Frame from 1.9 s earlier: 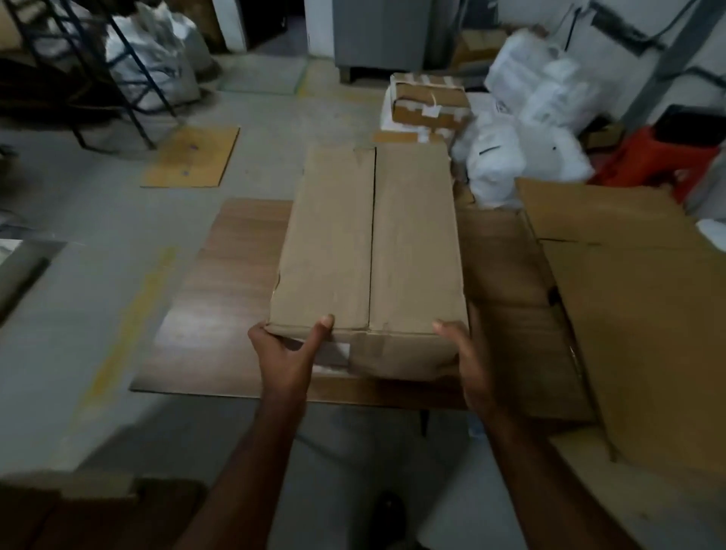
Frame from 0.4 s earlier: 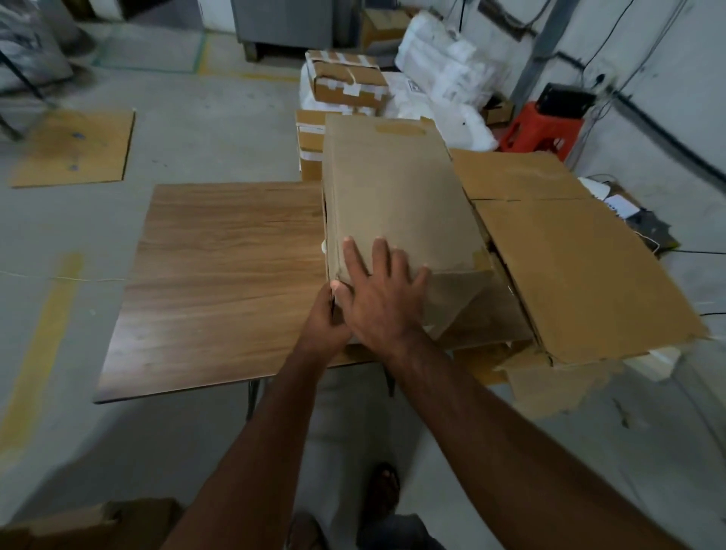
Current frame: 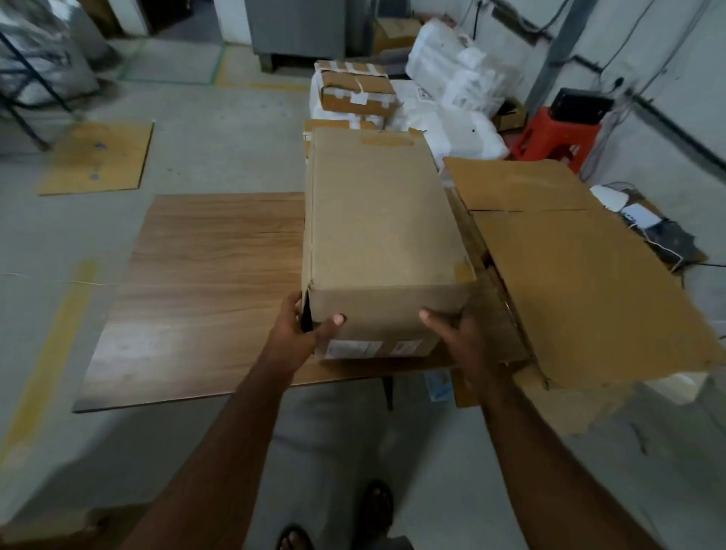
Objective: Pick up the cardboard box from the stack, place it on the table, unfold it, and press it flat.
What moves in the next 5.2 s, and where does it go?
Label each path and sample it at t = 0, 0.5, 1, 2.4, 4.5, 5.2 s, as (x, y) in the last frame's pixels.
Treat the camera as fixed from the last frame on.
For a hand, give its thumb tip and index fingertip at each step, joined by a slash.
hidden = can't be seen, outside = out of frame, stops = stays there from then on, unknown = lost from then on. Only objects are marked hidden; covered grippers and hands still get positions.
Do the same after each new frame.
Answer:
plain brown cardboard box: (383, 238) (401, 232) (369, 240) (375, 256) (348, 254) (341, 252)
left hand: (339, 318)/(314, 291) (379, 328)/(358, 319) (354, 369)/(350, 362) (368, 260)/(341, 227) (155, 188)/(124, 201) (216, 217)/(215, 234)
right hand: (415, 309)/(448, 299) (400, 278)/(429, 242) (359, 326)/(364, 273) (372, 254)/(392, 226) (331, 225)/(347, 218) (311, 206)/(327, 217)

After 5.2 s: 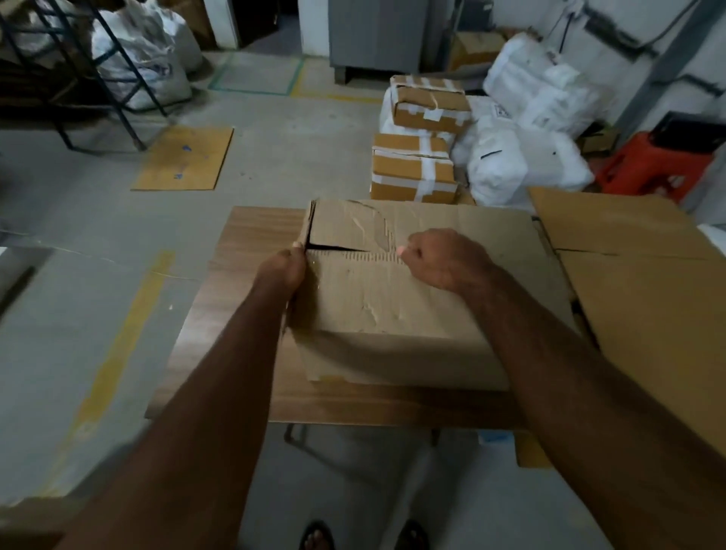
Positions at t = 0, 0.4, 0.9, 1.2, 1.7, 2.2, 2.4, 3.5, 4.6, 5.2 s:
plain brown cardboard box: (425, 295) (418, 314) (403, 303) (369, 303) (403, 305) (417, 299) (413, 299) (404, 286) (418, 266) (420, 250)
left hand: (301, 246)/(295, 261) (324, 229)/(323, 238) (306, 301)/(302, 244) (313, 285)/(290, 222) (340, 286)/(319, 239) (356, 285)/(316, 230) (350, 284)/(317, 221) (382, 343)/(353, 312) (391, 207)/(377, 172) (385, 195)/(365, 164)
right hand: (402, 246)/(414, 256) (416, 265)/(427, 269) (369, 390)/(387, 333) (339, 314)/(368, 301) (498, 279)/(561, 251) (429, 295)/(438, 260) (406, 277)/(420, 226) (430, 354)/(436, 306) (477, 206)/(498, 173) (476, 195)/(491, 177)

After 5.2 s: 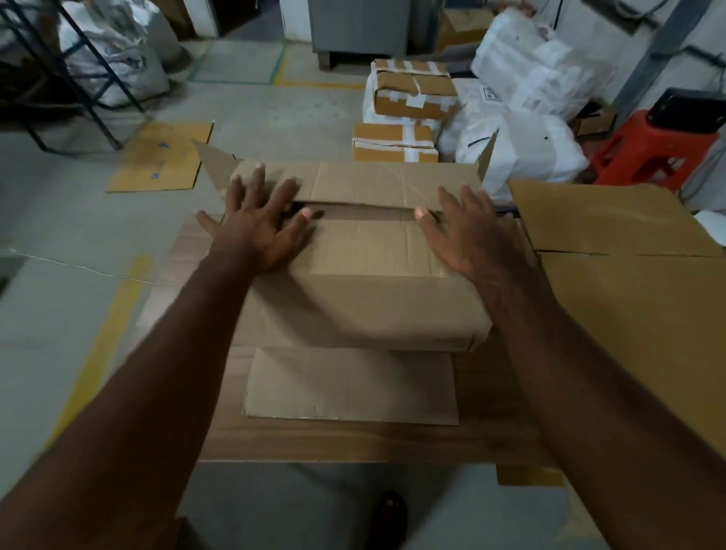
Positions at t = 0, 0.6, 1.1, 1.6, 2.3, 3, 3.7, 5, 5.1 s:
plain brown cardboard box: (361, 272) (351, 282) (332, 315) (350, 276) (336, 284) (336, 283) (364, 285) (298, 333) (297, 332)
left hand: (313, 212)/(293, 174) (312, 358)/(332, 279) (256, 257)/(256, 249) (340, 225)/(333, 192) (354, 287)/(347, 209) (333, 280)/(334, 212) (166, 304)/(181, 245) (146, 377)/(151, 396) (144, 381)/(152, 398)
right hand: (420, 208)/(443, 184) (369, 366)/(367, 272) (433, 262)/(434, 248) (406, 210)/(411, 185) (396, 316)/(418, 246) (391, 261)/(408, 223) (365, 249)/(377, 218) (234, 365)/(255, 335) (237, 365)/(254, 334)

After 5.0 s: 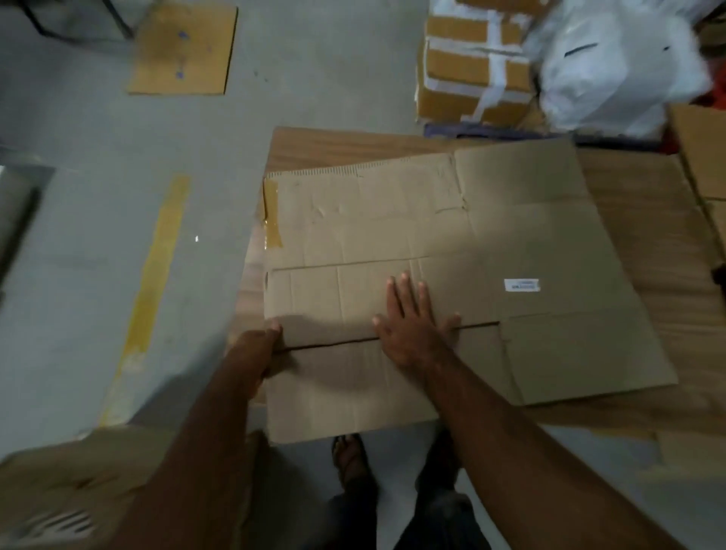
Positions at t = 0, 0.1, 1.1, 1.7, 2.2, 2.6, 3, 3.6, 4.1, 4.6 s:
plain brown cardboard box: (448, 284) (446, 283) (491, 247) (499, 252) (535, 286) (572, 334) (723, 393) outside outside outside
left hand: (280, 322)/(282, 341) (276, 326)/(282, 343) (500, 412)/(507, 421) (448, 366)/(418, 312) (427, 378)/(368, 368) (449, 403)/(424, 408) (536, 467)/(514, 463) outside outside outside
right hand: (373, 315)/(389, 281) (376, 315)/(388, 280) (524, 330)/(539, 278) (569, 354)/(603, 353) (642, 366)/(677, 342) (693, 400)/(715, 377) outside outside outside outside

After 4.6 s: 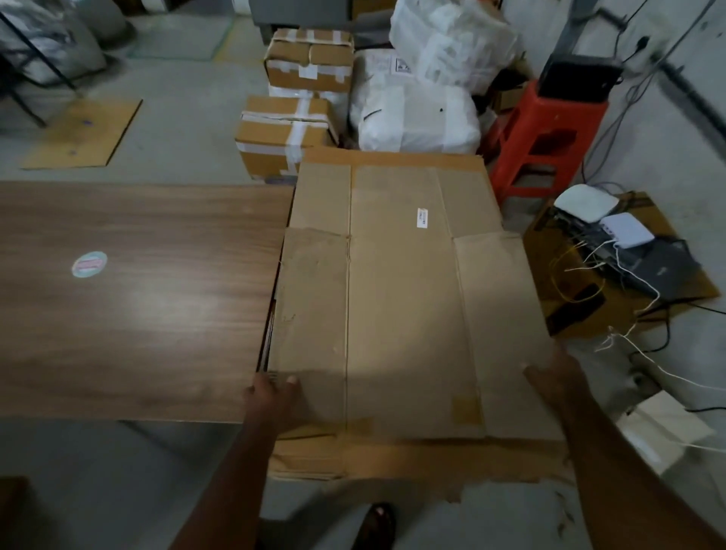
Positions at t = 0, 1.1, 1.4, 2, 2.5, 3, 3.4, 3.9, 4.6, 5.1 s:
plain brown cardboard box: (406, 301) (380, 284) stops
left hand: (300, 376)/(276, 384) (289, 373)/(281, 369) (264, 386)/(260, 383) outside unknown
right hand: (525, 371)/(546, 352) (452, 372)/(473, 342) (337, 383)/(353, 343) outside unknown

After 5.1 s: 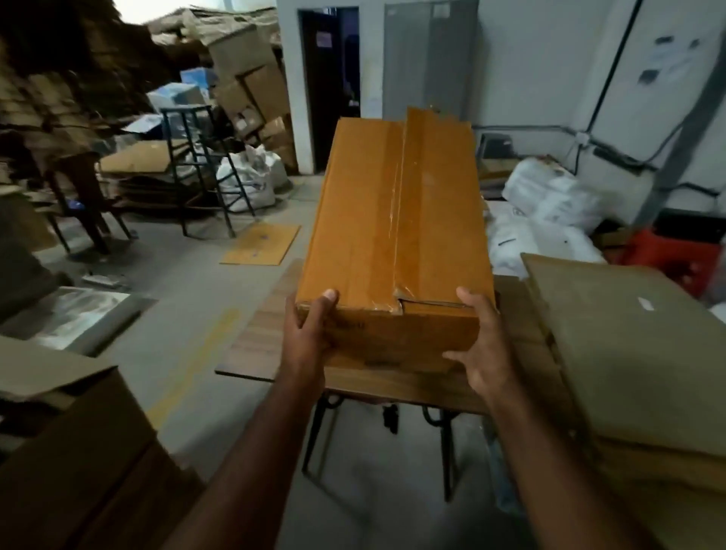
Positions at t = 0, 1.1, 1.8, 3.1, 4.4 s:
orange printed cardboard box: (399, 244) (439, 272) (415, 283) (426, 282) (430, 268)
left hand: (330, 293)/(318, 287) (367, 299)/(378, 311) (361, 335)/(364, 315) (395, 343)/(406, 348) (422, 217)/(394, 215)
right hand: (447, 303)/(458, 287) (439, 250)/(469, 235) (354, 288)/(371, 271) (392, 310)/(407, 268) (427, 236)/(448, 255)

